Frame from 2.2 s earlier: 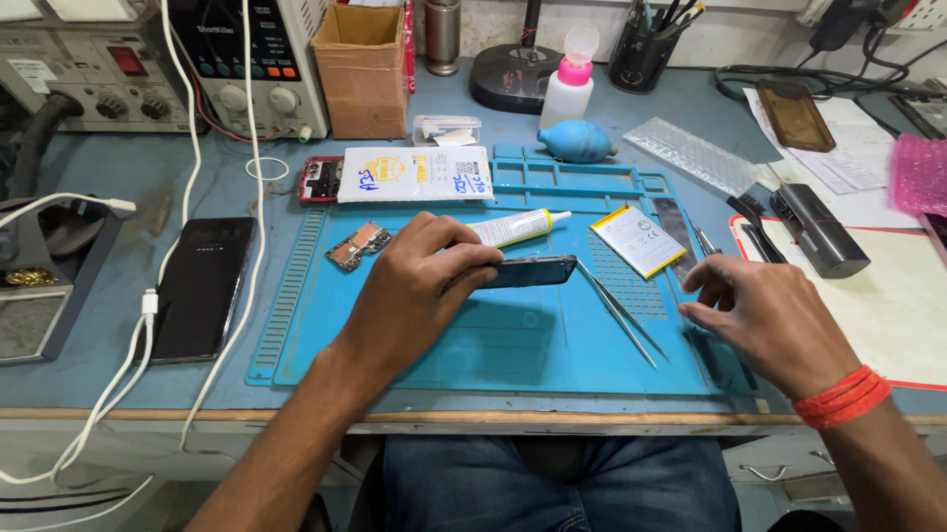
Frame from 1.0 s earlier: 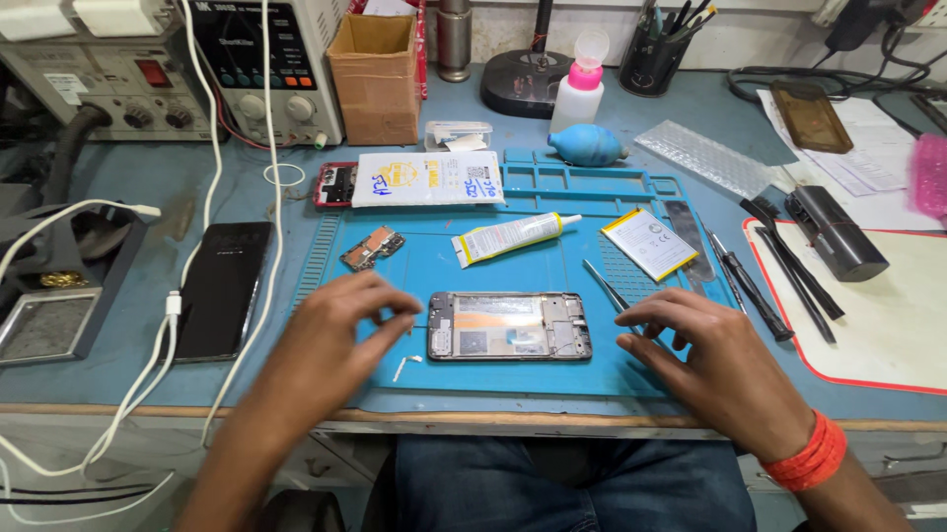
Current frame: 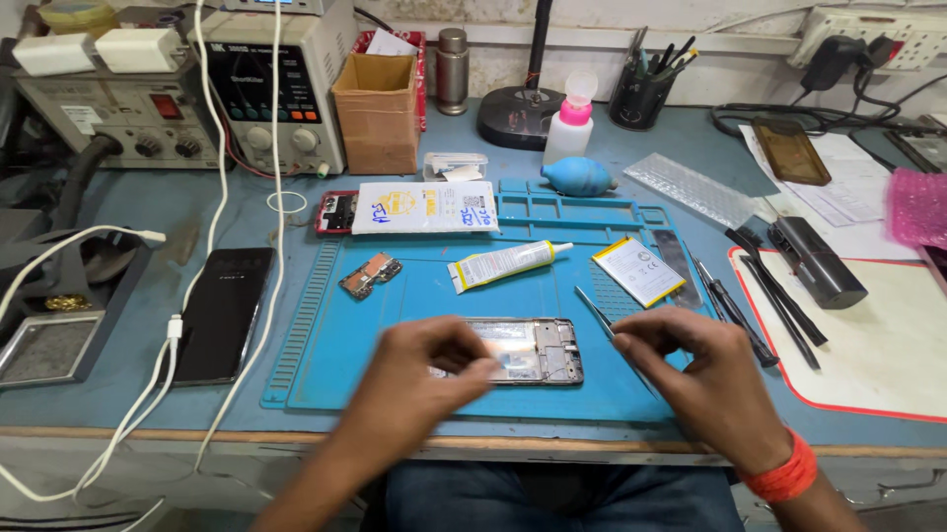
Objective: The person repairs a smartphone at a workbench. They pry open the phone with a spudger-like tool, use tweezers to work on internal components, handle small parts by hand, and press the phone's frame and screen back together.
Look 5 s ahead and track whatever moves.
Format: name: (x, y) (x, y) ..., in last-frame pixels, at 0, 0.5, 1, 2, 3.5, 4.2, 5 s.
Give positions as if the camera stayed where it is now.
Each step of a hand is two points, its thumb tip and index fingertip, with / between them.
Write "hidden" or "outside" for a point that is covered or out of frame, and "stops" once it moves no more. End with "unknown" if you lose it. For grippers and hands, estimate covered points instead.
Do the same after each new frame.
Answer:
small orange flex cable: (478, 373) (550, 360) (548, 353) (556, 369) (555, 352) (565, 358) (565, 356)
left hand: (489, 368)/(482, 366) (550, 360)/(544, 335) (545, 366)/(543, 333) (553, 385)/(558, 343) (546, 355)/(550, 294) (559, 370)/(563, 301) (560, 366)/(561, 298)
right hand: (620, 346)/(619, 328) (575, 365)/(573, 348) (560, 368)/(556, 350) (563, 383)/(554, 369) (561, 354)/(551, 345) (566, 354)/(558, 346) (570, 351)/(559, 335)

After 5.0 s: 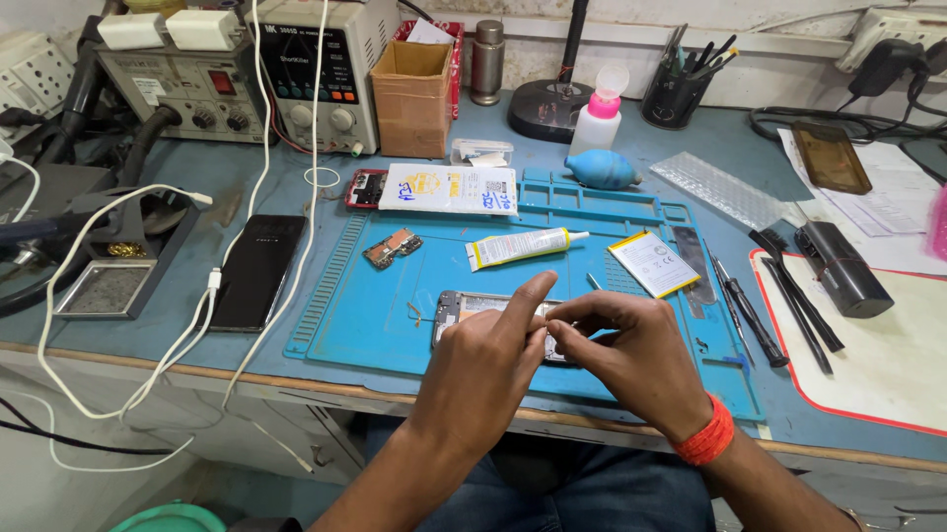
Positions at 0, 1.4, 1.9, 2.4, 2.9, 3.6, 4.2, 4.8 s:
left hand: (544, 337)/(549, 274) (524, 304)/(518, 267) (539, 313)/(532, 283) (549, 324)/(543, 292) (559, 332)/(561, 318) stops
right hand: (557, 326)/(550, 312) (548, 403)/(535, 397) (559, 334)/(553, 329) (577, 313)/(566, 331) (576, 319)/(563, 330) (583, 324)/(570, 325) (582, 323)/(570, 323) unknown

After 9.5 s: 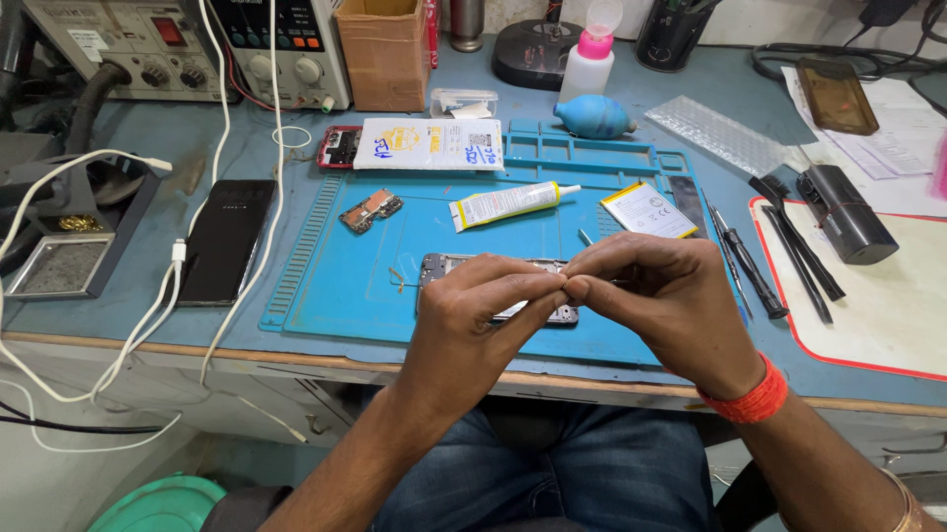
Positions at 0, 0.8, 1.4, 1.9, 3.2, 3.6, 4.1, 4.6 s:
small orange flex cable: hidden (565, 286) (569, 287) (529, 263) (536, 270) (544, 279) (575, 290) (588, 290)
left hand: (561, 303)/(566, 281) (560, 304)/(562, 281) (561, 303)/(564, 277) (528, 275)/(530, 258) (532, 275)/(540, 261) (526, 270)/(540, 258) (550, 281)/(564, 275) (558, 284)/(579, 274)
right hand: (579, 286)/(572, 276) (580, 289)/(574, 277) (585, 290)/(580, 284) (619, 302)/(610, 296) (601, 288)/(592, 264) (564, 290)/(572, 270) (583, 298)/(601, 274) (602, 292)/(621, 272)

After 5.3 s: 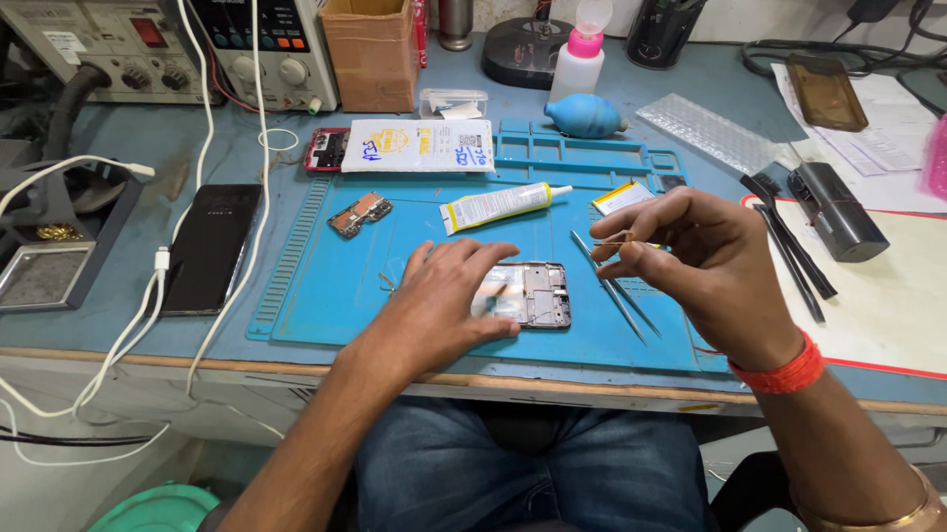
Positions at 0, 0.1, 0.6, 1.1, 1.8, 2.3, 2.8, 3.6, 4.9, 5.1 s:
smartphone mid-frame chassis: (496, 294) (494, 292) (468, 256) (503, 269) (517, 264) (517, 281) (515, 282) (535, 297) (542, 302) (541, 302)
small orange flex cable: (624, 242) (620, 241) (589, 298) (600, 280) (602, 281) (573, 305) (625, 257) (598, 257) (601, 272) (595, 279)
left hand: (514, 334)/(510, 246) (512, 341)/(514, 237) (469, 285)/(463, 239) (524, 288)/(526, 219) (529, 275)/(526, 210) (546, 246)/(524, 208) (559, 274)/(495, 152) (570, 287)/(520, 191) (582, 277)/(559, 245) (579, 277)/(552, 251)
right hand: (628, 253)/(630, 242) (623, 252)/(625, 244) (596, 298)/(600, 292) (603, 289)/(616, 284) (597, 300)/(608, 290) (581, 319)/(591, 306) (637, 260)/(644, 256) (620, 258)/(613, 262) (609, 284)/(610, 283) (603, 287)/(606, 285)

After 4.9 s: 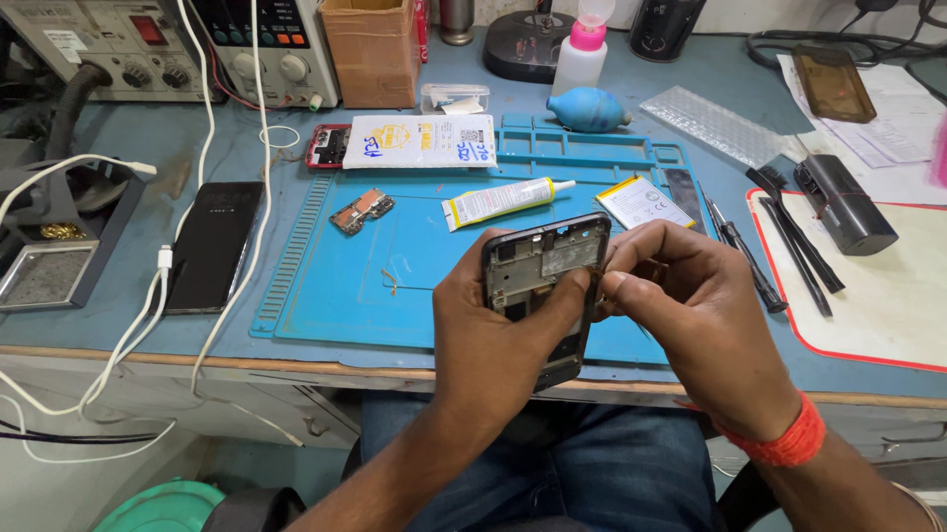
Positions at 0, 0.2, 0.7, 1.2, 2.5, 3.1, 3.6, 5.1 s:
smartphone mid-frame chassis: (543, 303) (541, 303) (540, 305) (540, 310) (543, 317) (547, 324) (560, 342) (547, 288)
small orange flex cable: (602, 272) (596, 279) (600, 281) (599, 289) (606, 291) (614, 298) (619, 304) (546, 255)
left hand: (583, 277)/(561, 245) (580, 276)/(554, 250) (585, 275)/(543, 238) (587, 282)/(542, 238) (570, 277)/(527, 208) (581, 289)/(535, 217) (584, 295)/(543, 220) (536, 265)/(535, 236)
right hand: (610, 284)/(611, 282) (605, 286)/(608, 285) (610, 286)/(611, 289) (608, 295)/(613, 297) (626, 297)/(615, 301) (631, 300)/(631, 315) (637, 308)/(628, 315) (577, 276)/(565, 246)

